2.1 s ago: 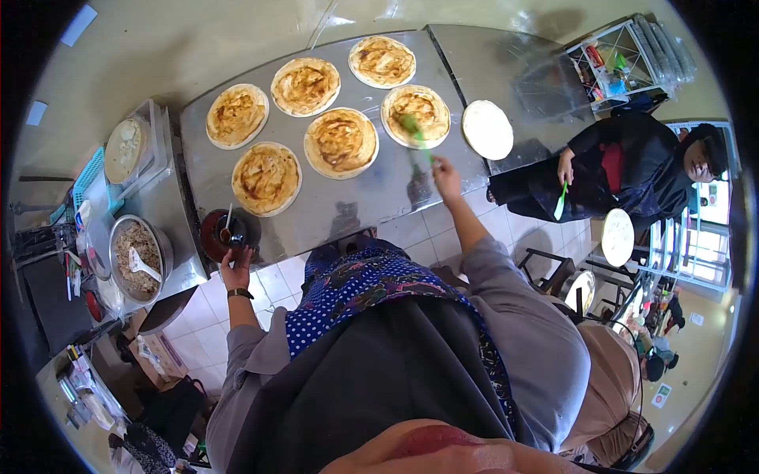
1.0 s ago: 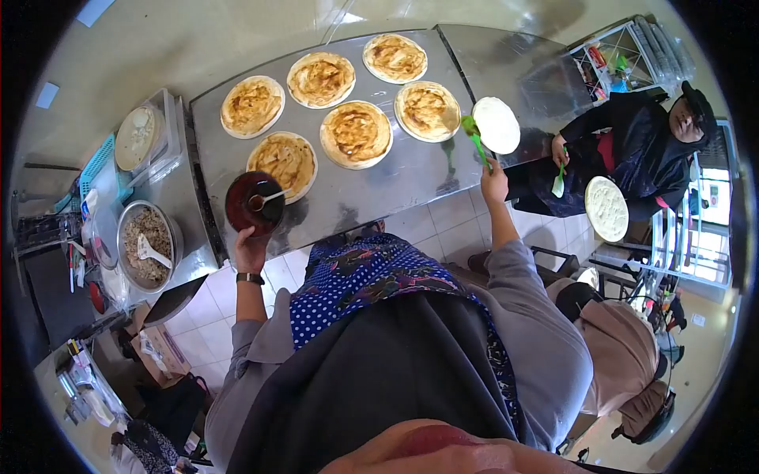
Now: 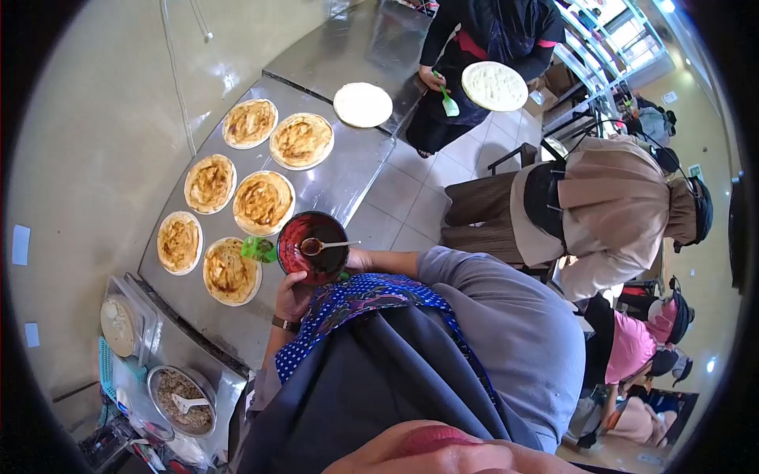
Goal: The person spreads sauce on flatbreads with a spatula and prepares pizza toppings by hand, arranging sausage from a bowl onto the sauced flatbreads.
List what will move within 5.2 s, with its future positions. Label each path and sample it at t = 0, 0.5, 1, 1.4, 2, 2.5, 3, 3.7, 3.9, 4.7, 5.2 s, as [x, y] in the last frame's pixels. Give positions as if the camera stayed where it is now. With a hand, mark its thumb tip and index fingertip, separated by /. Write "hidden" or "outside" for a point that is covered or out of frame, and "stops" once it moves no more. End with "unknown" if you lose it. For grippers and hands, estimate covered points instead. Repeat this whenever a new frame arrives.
red and black sauce bowl: [313, 248] [313, 251] [304, 259] [304, 257] [298, 242] [296, 210] [310, 143] [332, 90] [336, 86] [326, 84] [328, 88]
green spatula: [269, 252] [270, 264] [264, 275] [260, 275] [251, 263] [248, 231] [263, 154] [289, 89] [292, 88] [283, 92] [287, 98]
sauce spoon: [330, 245] [327, 248] [317, 256] [318, 253] [309, 239] [305, 214] [321, 147] [347, 121] [353, 112] [374, 91] [382, 90]
left hand: [302, 273]/[311, 256] [302, 274]/[307, 254] [296, 282]/[301, 264] [296, 280]/[300, 263] [289, 266]/[293, 251] [290, 226]/[288, 217] [313, 155]/[299, 144] [334, 94]/[324, 92] [338, 90]/[328, 92] [324, 84]/[314, 93] [327, 87]/[317, 98]
right hand: [314, 258]/[305, 262] [320, 261]/[313, 266] [326, 257]/[322, 262] [348, 242]/[345, 243] [365, 203]/[360, 205] [332, 213]/[334, 203] [347, 146]/[347, 143] [367, 116]/[365, 118] [376, 108]/[372, 111] [391, 92]/[391, 92] [397, 92]/[395, 94]

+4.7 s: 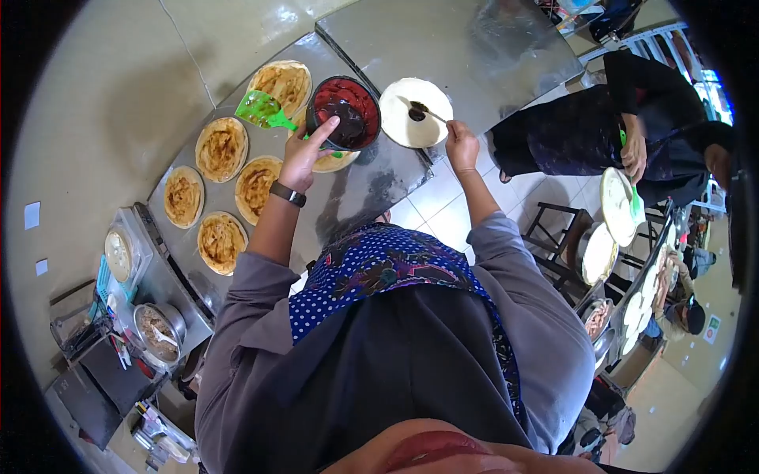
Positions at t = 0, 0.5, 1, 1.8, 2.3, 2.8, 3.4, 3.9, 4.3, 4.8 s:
red and black sauce bowl: [344, 114] [346, 121] [347, 126] [365, 149] [332, 183] [305, 213] [276, 218] [265, 219] [263, 226] [263, 229]
green spatula: [279, 118] [283, 126] [284, 131] [301, 155] [291, 183] [404, 157] [428, 122] [398, 133] [403, 111] [459, 146]
sauce spoon: [431, 114] [442, 113] [440, 116] [385, 168] [351, 200] [323, 228] [296, 227] [287, 226] [284, 232] [285, 234]
left hand: [334, 123]/[328, 119] [337, 128]/[331, 126] [340, 134]/[335, 131] [340, 165]/[353, 150] unknown
right hand: [449, 127]/[450, 125] [459, 126]/[456, 127] [458, 125]/[459, 124] [413, 176]/[411, 159] [345, 216]/[339, 197] [426, 191]/[427, 185] [442, 153]/[444, 143] [416, 161]/[415, 154] [413, 138]/[415, 131] [475, 178]/[474, 163]

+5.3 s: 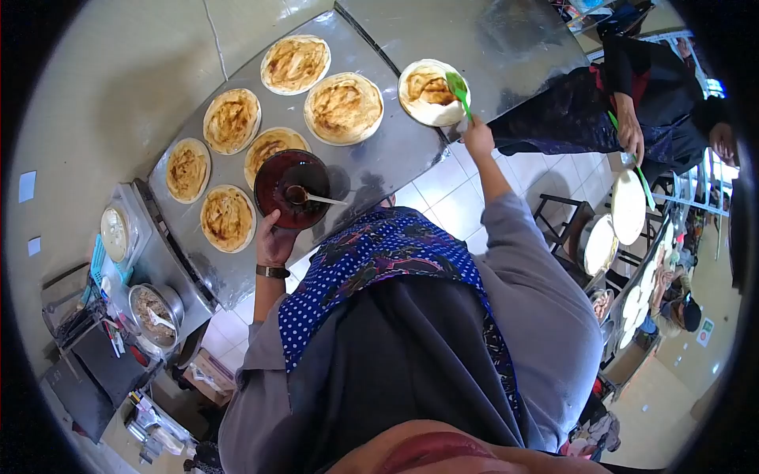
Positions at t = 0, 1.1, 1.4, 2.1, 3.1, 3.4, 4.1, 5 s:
red and black sauce bowl: [293, 190] [291, 187] [292, 187] [281, 183] [280, 167] [289, 167] [288, 171] [288, 178]
green spatula: [463, 97] [422, 113] [461, 89] [443, 109] [468, 130] [431, 81] [435, 139] [456, 77]
sauce spoon: [315, 198] [313, 196] [316, 197] [304, 190] [305, 174] [313, 175] [312, 179] [312, 187]
left hand: [276, 212]/[282, 189] [272, 208]/[281, 187] [276, 209]/[281, 188] [265, 206]/[272, 183] [264, 191]/[271, 169] [272, 189]/[279, 169] [272, 193]/[280, 172] [272, 201]/[278, 181]
right hand: [468, 122]/[468, 114] [439, 147]/[441, 138] [468, 118]/[470, 107] [449, 137]/[450, 130] [496, 150]/[490, 140] [461, 105]/[458, 94] [446, 173]/[447, 167] [469, 103]/[470, 99]

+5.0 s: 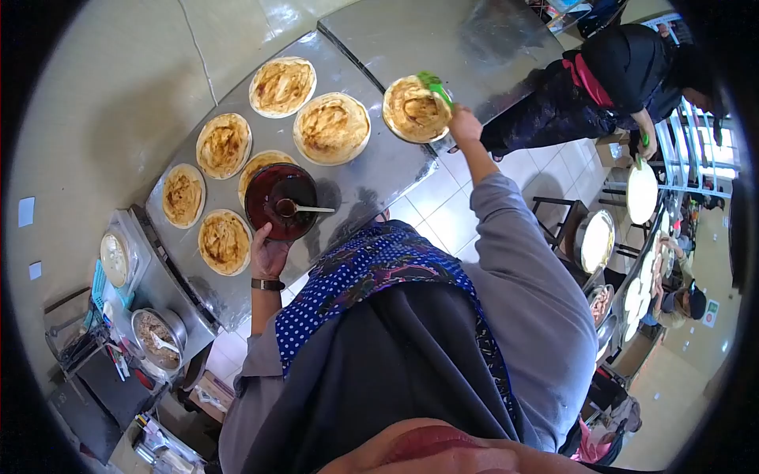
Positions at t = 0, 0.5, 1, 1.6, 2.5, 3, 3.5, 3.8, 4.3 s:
red and black sauce bowl: [281, 201] [282, 195] [280, 197] [274, 203] [298, 186] [350, 186] [346, 193] [327, 188] [343, 183]
green spatula: [439, 90] [449, 146] [421, 144] [399, 118] [443, 124] [301, 159] [291, 187] [274, 203] [282, 198]
sauce spoon: [305, 209] [306, 202] [303, 204] [298, 208] [317, 198] [368, 206] [365, 212] [347, 205] [362, 208]
left hand: [267, 225]/[271, 204] [268, 215]/[275, 197] [266, 219]/[274, 200] [262, 226]/[269, 207] [275, 204]/[285, 183] [321, 194]/[346, 181] [320, 208]/[344, 196] [301, 205]/[320, 189] [316, 197]/[332, 187]
right hand: [453, 115]/[454, 111] [453, 181]/[455, 177] [427, 174]/[427, 173] [419, 141]/[420, 137] [461, 165]/[460, 159] [357, 197]/[346, 190] [357, 232]/[347, 224] [394, 203]/[391, 194] [389, 206]/[410, 190]

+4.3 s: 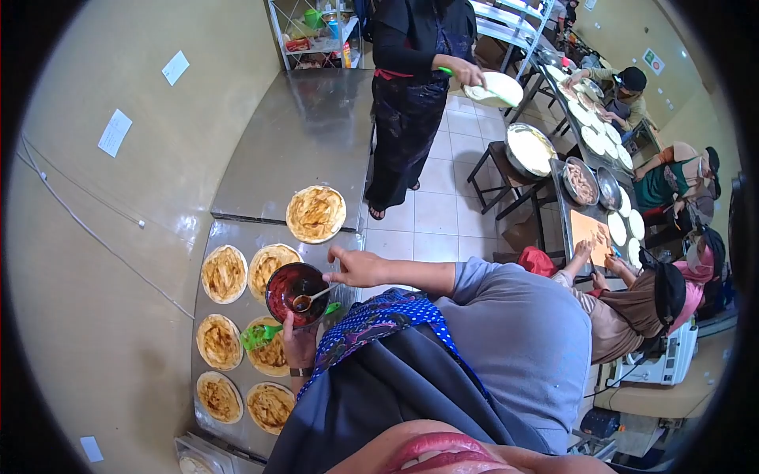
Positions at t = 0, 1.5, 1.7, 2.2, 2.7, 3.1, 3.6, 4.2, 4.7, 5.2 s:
red and black sauce bowl: [298, 294] [297, 359] [292, 371] [280, 384] [270, 383] [259, 359] [223, 266] [220, 261] [228, 246] [220, 243]
green spatula: [269, 333] [260, 391] [258, 402] [250, 413] [245, 414] [235, 395] [204, 307] [205, 306] [212, 289] [205, 287]
sauce spoon: [315, 296] [296, 345] [297, 362] [307, 374] [295, 367] [284, 347] [242, 231] [246, 202] [247, 196] [253, 196]
left hand: [288, 315]/[296, 303] [288, 377]/[290, 365] [288, 388]/[288, 375] [281, 396]/[276, 386] [265, 396]/[268, 384] [253, 372]/[256, 363] [220, 273]/[225, 276] [214, 271]/[223, 276] [222, 254]/[231, 256] [212, 252]/[223, 254]
right hand: [327, 279]/[334, 260] [321, 333]/[316, 333] [318, 353]/[315, 351] [318, 362]/[319, 362] [307, 357]/[307, 359] [300, 335]/[298, 337] [255, 223]/[257, 226] [260, 192]/[256, 192] [259, 188]/[259, 191] [261, 188]/[261, 187]

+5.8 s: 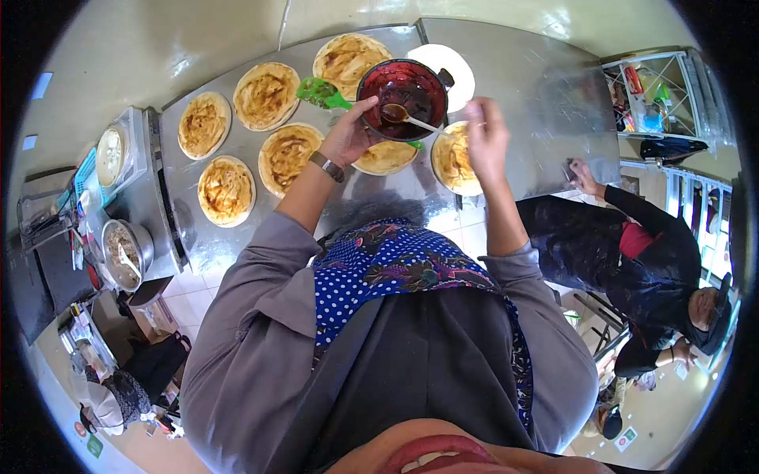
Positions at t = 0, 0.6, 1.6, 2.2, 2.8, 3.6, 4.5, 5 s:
red and black sauce bowl: [402, 101] [388, 137] [304, 146] [301, 142] [299, 152] [293, 154] [293, 151] [286, 163]
green spatula: [337, 101] [318, 134] [433, 74] [434, 72] [445, 88] [457, 91] [427, 112] [431, 75]
sauce spoon: [410, 120] [397, 157] [325, 154] [323, 150] [322, 159] [315, 158] [315, 156] [308, 165]
left hand: [374, 98]/[389, 93] [360, 140]/[375, 134] [283, 163]/[294, 148] [281, 161]/[291, 145] [280, 172]/[289, 156] [276, 175]/[282, 157] [273, 174]/[282, 154] [271, 184]/[278, 166]
right hand: [455, 112]/[461, 113] [376, 162]/[372, 144] [446, 101]/[448, 94] [459, 108]/[453, 88] [451, 119]/[454, 110] [483, 127]/[481, 111] [445, 143]/[444, 132] [450, 99]/[450, 91]

